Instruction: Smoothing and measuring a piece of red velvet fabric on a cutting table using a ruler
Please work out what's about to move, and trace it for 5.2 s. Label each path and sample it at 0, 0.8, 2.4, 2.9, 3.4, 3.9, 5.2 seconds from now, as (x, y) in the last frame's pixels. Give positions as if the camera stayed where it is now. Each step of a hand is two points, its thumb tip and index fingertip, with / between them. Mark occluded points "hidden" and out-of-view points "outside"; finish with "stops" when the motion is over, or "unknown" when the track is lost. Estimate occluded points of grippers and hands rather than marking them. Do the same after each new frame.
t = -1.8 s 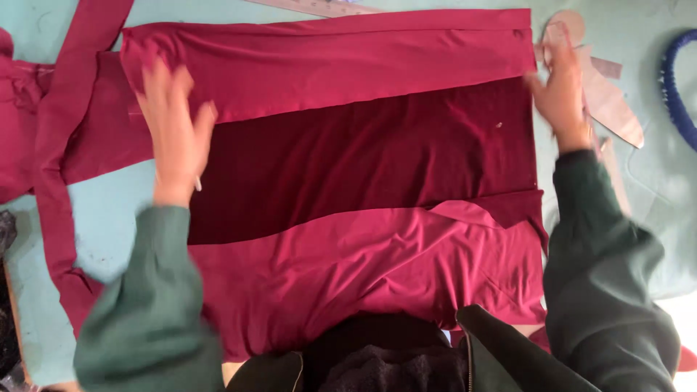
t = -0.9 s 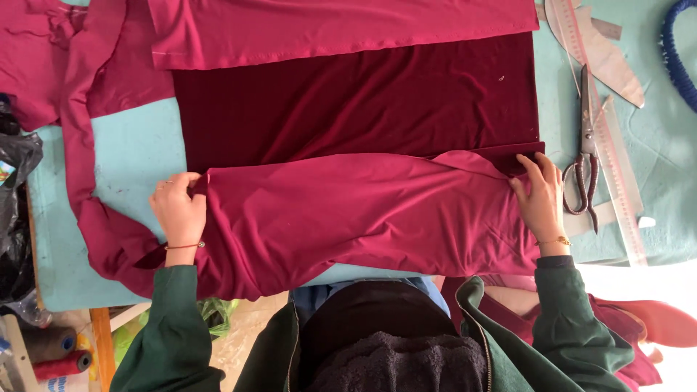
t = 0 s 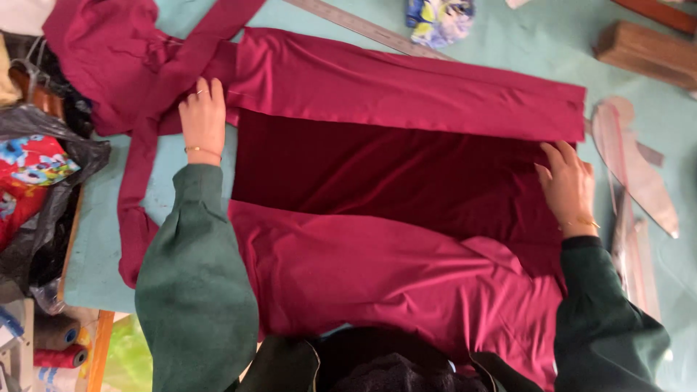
red velvet fabric panel: (397, 180) (400, 169) hidden (395, 197) (398, 201) (395, 218) (389, 223)
left hand: (212, 98)/(213, 82) (254, 96)/(269, 93) unknown
right hand: (538, 167)/(542, 144) (543, 136)/(547, 123) unknown

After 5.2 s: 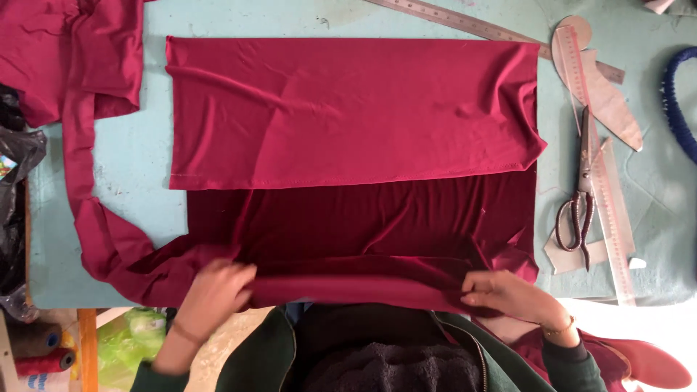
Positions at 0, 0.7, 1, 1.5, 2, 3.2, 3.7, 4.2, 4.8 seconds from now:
red velvet fabric panel: (359, 174) (364, 173) (362, 171) (356, 172) (364, 171) hidden hidden (359, 152) (352, 185)
left hand: (252, 293)/(253, 281) (186, 181)/(176, 188) (181, 178)/(167, 183) (175, 202)/(172, 211) (174, 175)/(161, 177) unknown
right hand: (463, 302)/(467, 302) (539, 148)/(544, 151) (547, 143)/(554, 149) (530, 146)/(547, 139) (531, 143)/(535, 141) unknown

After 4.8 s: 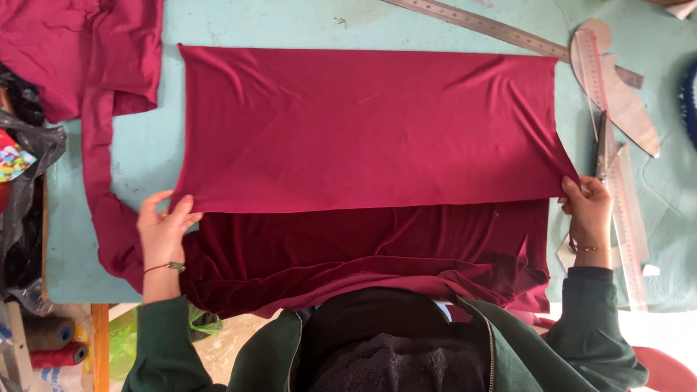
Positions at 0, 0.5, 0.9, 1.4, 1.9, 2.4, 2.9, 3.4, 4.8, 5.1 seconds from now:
red velvet fabric panel: (370, 180) (369, 183) (372, 173) (372, 173) (372, 173) (376, 172) (371, 171) (376, 174) (369, 167) (367, 165)
left hand: (188, 200)/(172, 193) (187, 199)/(172, 191) (285, 115)/(276, 88) (253, 83)/(237, 53) (196, 142)/(175, 129) (198, 196)/(189, 204) (165, 170)/(166, 177) (201, 219)/(197, 224) (194, 189)/(190, 198) (176, 176)/(175, 187)
right hand: (566, 179)/(571, 182) (560, 179)/(568, 175) (513, 93)/(522, 77) (518, 88)/(536, 62) (535, 148)/(559, 131) (553, 171)/(564, 172) (602, 150)/(600, 156) (569, 169)/(576, 166) (576, 167)/(583, 155) (586, 158)/(593, 148)

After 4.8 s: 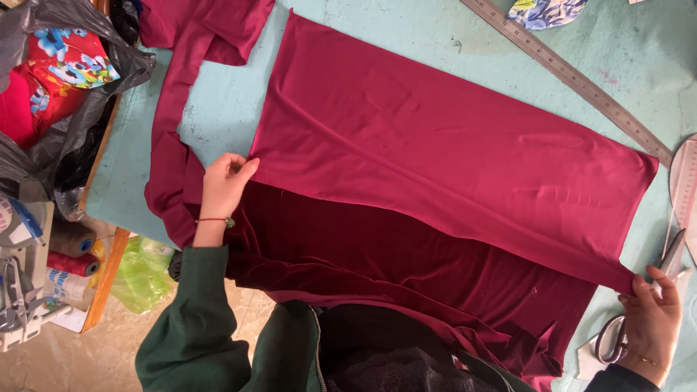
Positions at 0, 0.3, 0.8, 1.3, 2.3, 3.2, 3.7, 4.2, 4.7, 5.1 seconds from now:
red velvet fabric panel: (430, 201) (431, 200) (438, 179) (427, 203) (440, 186) (435, 207) (433, 212) stops
left hand: (256, 161)/(248, 169) (246, 145)/(241, 155) (214, 7)/(213, 28) (236, 153)/(232, 161) (200, 48)/(192, 68) (236, 147)/(226, 139) (237, 151)/(228, 142) (248, 166)/(237, 161) (238, 165)/(231, 155) (240, 166)/(231, 158)
right hand: (637, 278)/(650, 269) (653, 274)/(664, 267) outside (641, 282)/(649, 282) outside (668, 287)/(681, 289) (672, 288)/(684, 292) (618, 284)/(624, 283) (611, 283)/(622, 278) (612, 282)/(622, 277)

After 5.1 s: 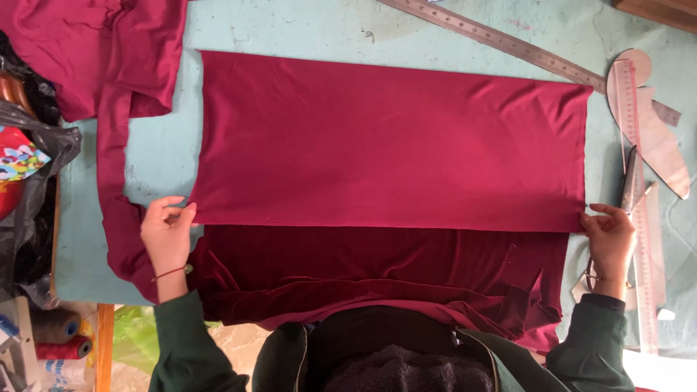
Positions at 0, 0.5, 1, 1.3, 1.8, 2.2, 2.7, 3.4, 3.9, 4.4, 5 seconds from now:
red velvet fabric panel: (387, 196) (391, 192) (391, 192) (391, 192) (391, 192) (386, 191) (399, 180) (397, 187) (401, 191) (397, 198) (396, 198)
left hand: (192, 205)/(180, 201) (220, 175)/(204, 162) (259, 127)/(241, 95) (245, 109)/(221, 83) (243, 142)/(218, 125) (211, 198)/(195, 209) (144, 120)/(145, 146) (190, 182)/(193, 192) (182, 193)/(183, 205) (186, 193)/(187, 199) (183, 198)/(183, 202)
right hand: (583, 214)/(591, 206) (585, 191)/(601, 181) (508, 128)/(519, 99) (566, 104)/(594, 81) (595, 167)/(610, 159) (578, 218)/(582, 220) (696, 154)/(696, 169) (612, 202)/(612, 209) (657, 205)/(654, 215) (639, 209)/(639, 218) (637, 218)/(654, 216)

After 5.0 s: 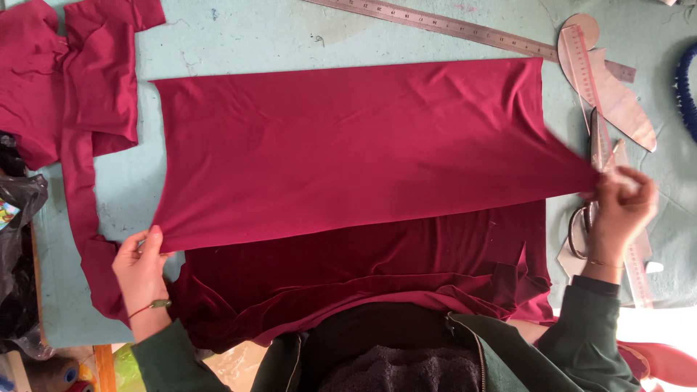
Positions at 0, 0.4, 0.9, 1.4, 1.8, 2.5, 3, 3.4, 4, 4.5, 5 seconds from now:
long clear plastic ruler: (608, 158) (608, 158) (608, 158) (608, 158) (608, 158) (608, 158) (608, 158) (608, 158) (608, 158) (612, 165) (536, 70)
left hand: (157, 229)/(158, 233) (172, 235)/(169, 238) (164, 237)/(160, 237) (261, 216)/(256, 211) (313, 223)/(302, 223) (280, 194)/(252, 169) (207, 204)/(164, 196) (285, 137)/(257, 106) (185, 128)/(156, 106) (272, 183)/(253, 149) (179, 213)/(141, 202)
right hand: (603, 178)/(618, 174) (569, 191)/(576, 187) (569, 193)/(574, 189) (553, 142)/(557, 140) (534, 126)/(540, 127) (510, 140)/(535, 117) (555, 148)/(584, 127) (464, 118)/(481, 83) (606, 161)/(628, 154) (602, 194)/(614, 201) (556, 178)/(553, 182)

